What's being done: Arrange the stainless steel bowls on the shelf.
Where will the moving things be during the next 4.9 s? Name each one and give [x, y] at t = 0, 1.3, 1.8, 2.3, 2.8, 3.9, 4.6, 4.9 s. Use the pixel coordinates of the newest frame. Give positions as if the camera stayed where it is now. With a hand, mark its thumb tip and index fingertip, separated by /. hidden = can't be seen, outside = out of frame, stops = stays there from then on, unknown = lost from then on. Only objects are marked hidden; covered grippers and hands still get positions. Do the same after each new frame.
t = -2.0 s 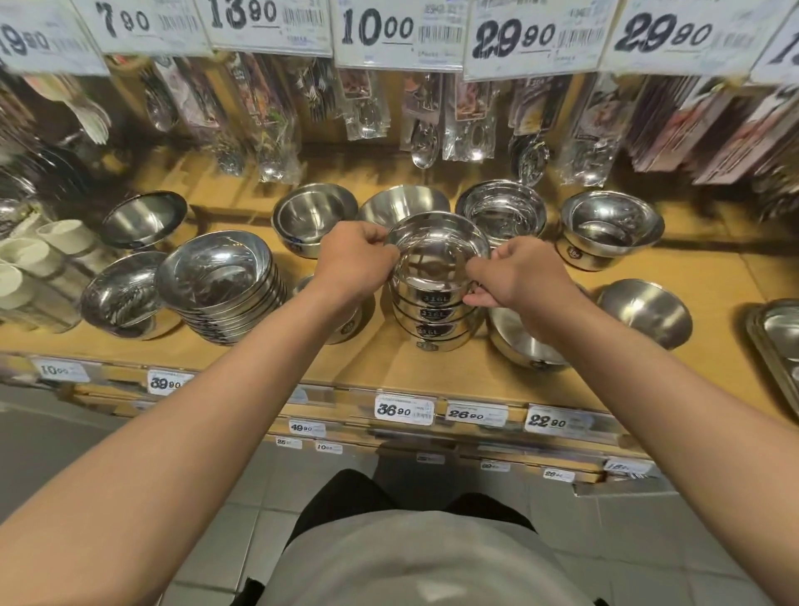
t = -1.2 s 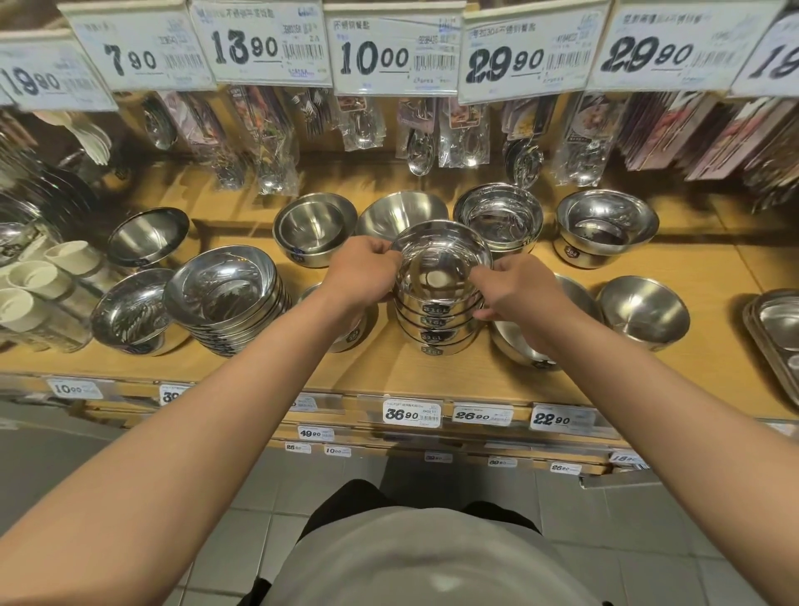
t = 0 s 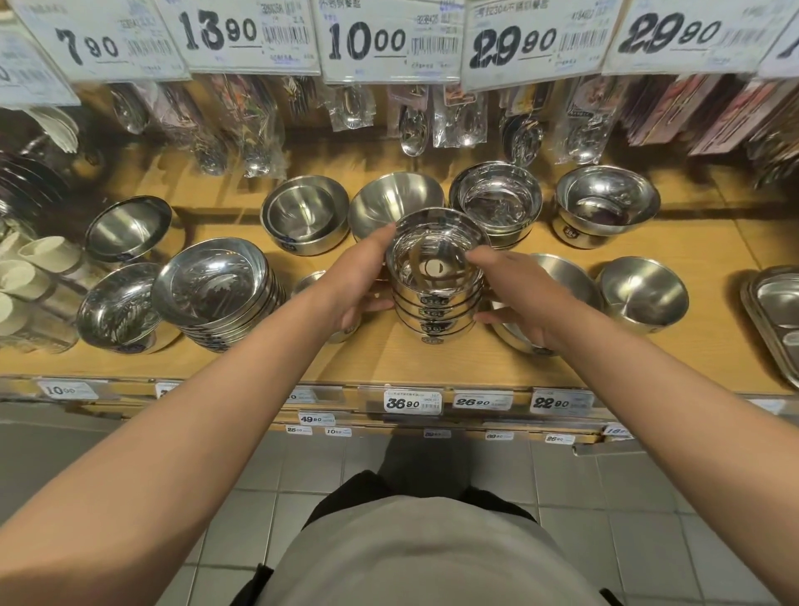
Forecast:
left hand: [395, 222]/[414, 242] [397, 227]/[415, 241] [393, 225]/[412, 243] [398, 225]/[415, 247] [400, 229]/[419, 248] [404, 233]/[421, 245] [441, 241]/[456, 247] [517, 289]/[528, 297]
right hand: [466, 247]/[467, 258] [464, 250]/[469, 264] [465, 256]/[467, 273] [461, 246]/[472, 259] [462, 249]/[474, 262] [462, 251]/[470, 267] [640, 261]/[609, 280] [703, 322]/[665, 339]

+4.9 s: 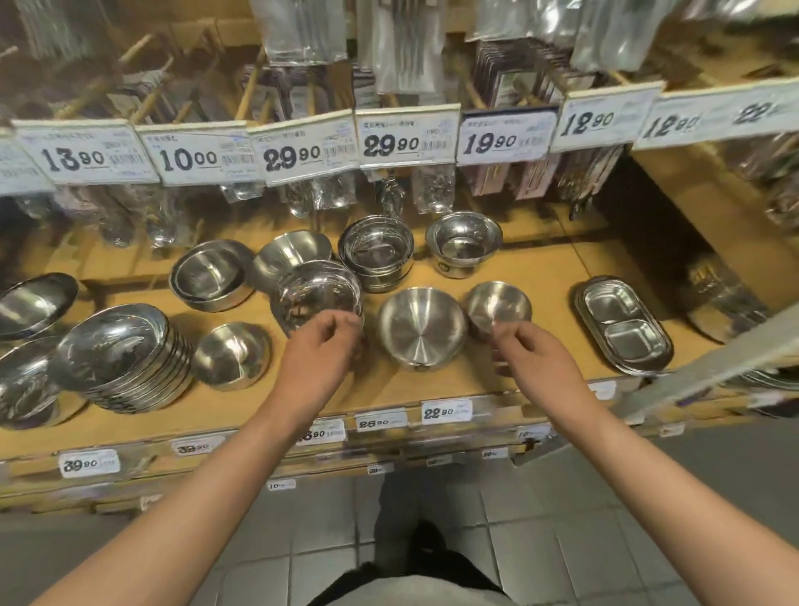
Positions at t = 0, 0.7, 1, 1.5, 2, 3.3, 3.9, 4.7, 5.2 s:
small brushed steel bowl: [498, 309] [498, 309] [498, 309] [526, 315] [518, 325] stops
polished steel bowl with flared rim: [463, 239] [463, 239] [463, 239] [463, 239] [463, 239] [502, 256] [510, 300] [286, 351] [169, 380]
left hand: [357, 318]/[370, 323] [399, 371]/[403, 373] [398, 362]/[402, 369] [399, 361]/[393, 364] [405, 366]/[400, 369] [441, 326]/[448, 319] [470, 320]/[467, 306] [214, 380]/[217, 364] [105, 410]/[115, 388]
right hand: [496, 325]/[485, 343] [535, 339]/[531, 333] [528, 306]/[532, 299] [538, 317]/[544, 309] [533, 337]/[533, 330] [518, 271]/[520, 264] [548, 299]/[544, 294] [337, 344]/[334, 314] [225, 373]/[235, 340]

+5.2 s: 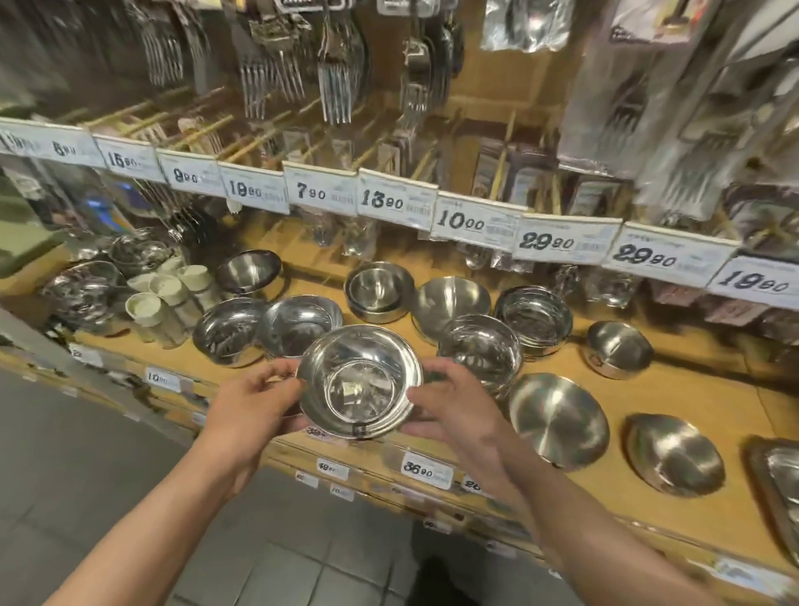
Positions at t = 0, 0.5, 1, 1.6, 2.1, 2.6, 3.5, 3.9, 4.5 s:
polished steel bowl with flared rim: [360, 381] [321, 315] [297, 306] [298, 318] stops
small brushed steel bowl: [376, 290] [376, 290] [376, 290] [376, 290] [376, 290] [376, 290] [381, 282] [373, 290] [361, 341]
left hand: [309, 385]/[322, 371] [276, 313]/[289, 305] [269, 299]/[274, 294] [264, 318]/[266, 317] [268, 315]/[270, 311] [240, 292]/[252, 286] [243, 298]/[253, 289] [258, 280]/[267, 274] [335, 332]/[335, 338]
right hand: [404, 393]/[412, 365] [362, 321]/[370, 310] [336, 328]/[323, 316] [336, 334]/[333, 337] [337, 337]/[336, 342] [382, 271]/[394, 271] [408, 272]/[419, 284] [405, 291]/[402, 300] [401, 333]/[395, 333]

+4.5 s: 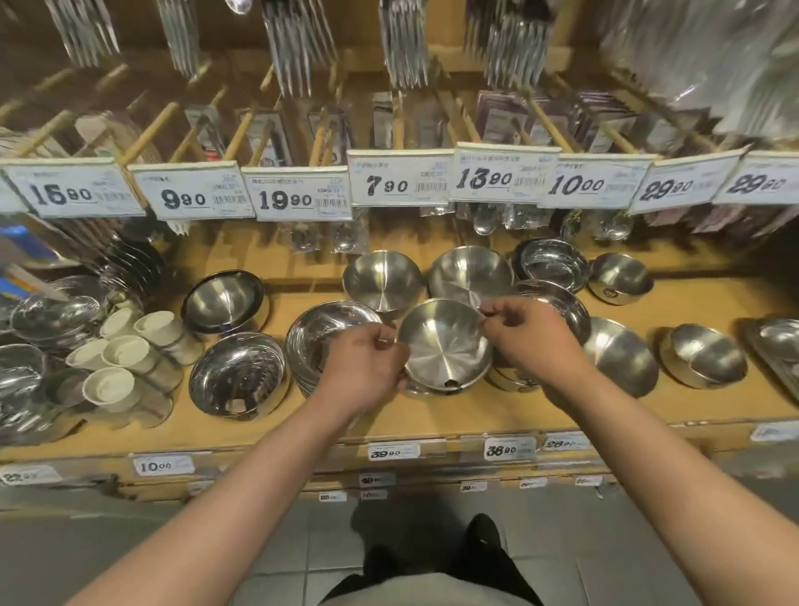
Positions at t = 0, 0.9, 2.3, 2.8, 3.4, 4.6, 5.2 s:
small brushed steel bowl: [443, 345] [473, 380] [439, 362] [445, 360] [444, 369] [548, 406] [769, 359]
small brushed steel bowl: [418, 368] [419, 359] [437, 397] [444, 397] [443, 407] [536, 455] [734, 400]
left hand: [405, 344]/[407, 351] [410, 379]/[421, 393] [414, 381]/[416, 376] [419, 374]/[432, 373] [410, 376]/[419, 378] [502, 400]/[518, 393] [727, 358]/[726, 348]
right hand: [480, 323]/[472, 325] [491, 398]/[494, 371] [464, 368]/[459, 378] [476, 373]/[463, 379] [475, 384]/[470, 390] [595, 422]/[569, 409] outside/[798, 373]

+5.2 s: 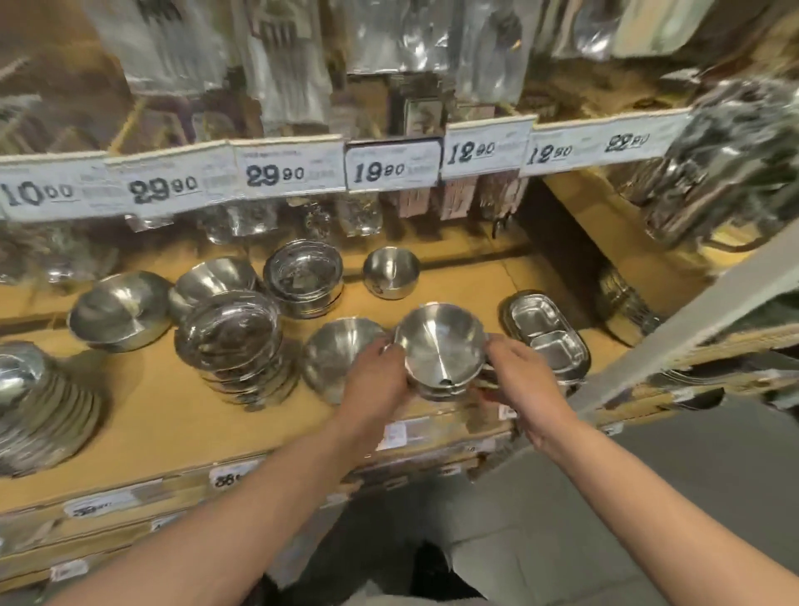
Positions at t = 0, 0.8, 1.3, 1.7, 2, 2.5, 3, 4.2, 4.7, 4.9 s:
stack of polished steel bowls: [236, 349] [236, 349] [236, 349] [236, 349] [238, 346] [206, 349] [173, 361] stops
small brushed steel bowl: [439, 345] [459, 313] stops
small brushed steel bowl: [441, 387] [454, 348] stops
left hand: [403, 350]/[414, 338] [437, 306]/[446, 308] [392, 352]/[403, 352] [179, 405]/[197, 395] [177, 347]/[208, 348] [152, 352]/[187, 353] [116, 364]/[152, 364] [213, 403]/[226, 394] [305, 383]/[297, 369] [305, 369]/[299, 357]
right hand: [483, 345]/[462, 355] [486, 316]/[475, 323] [481, 327]/[479, 320] [306, 343]/[303, 334] [276, 330]/[264, 341] [253, 336]/[231, 348] [225, 338]/[209, 346] [363, 354]/[358, 345] [379, 367]/[374, 351] [368, 366]/[364, 341]

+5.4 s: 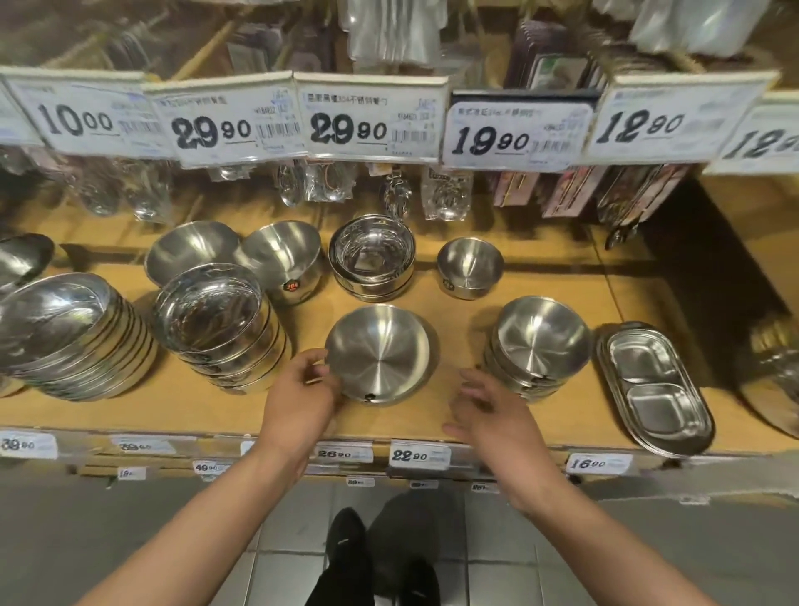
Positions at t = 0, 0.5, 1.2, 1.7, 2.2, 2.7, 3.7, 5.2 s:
small steel bowl with sticker: [469, 267] [469, 267] [469, 267] [469, 267] [469, 267] [469, 267] [469, 267] [548, 315]
left hand: [341, 371]/[338, 352] [489, 330]/[492, 323] [502, 329]/[517, 318] [502, 331]/[506, 317] [498, 330]/[506, 311] [496, 321]/[511, 328] [350, 315]/[360, 309] [510, 280]/[499, 312]
right hand: [451, 397]/[454, 367] [608, 355]/[600, 337] [576, 351]/[559, 346] [578, 346]/[561, 343] [576, 349]/[558, 345] [578, 349]/[562, 337] [489, 273]/[489, 271] [585, 313]/[584, 297]

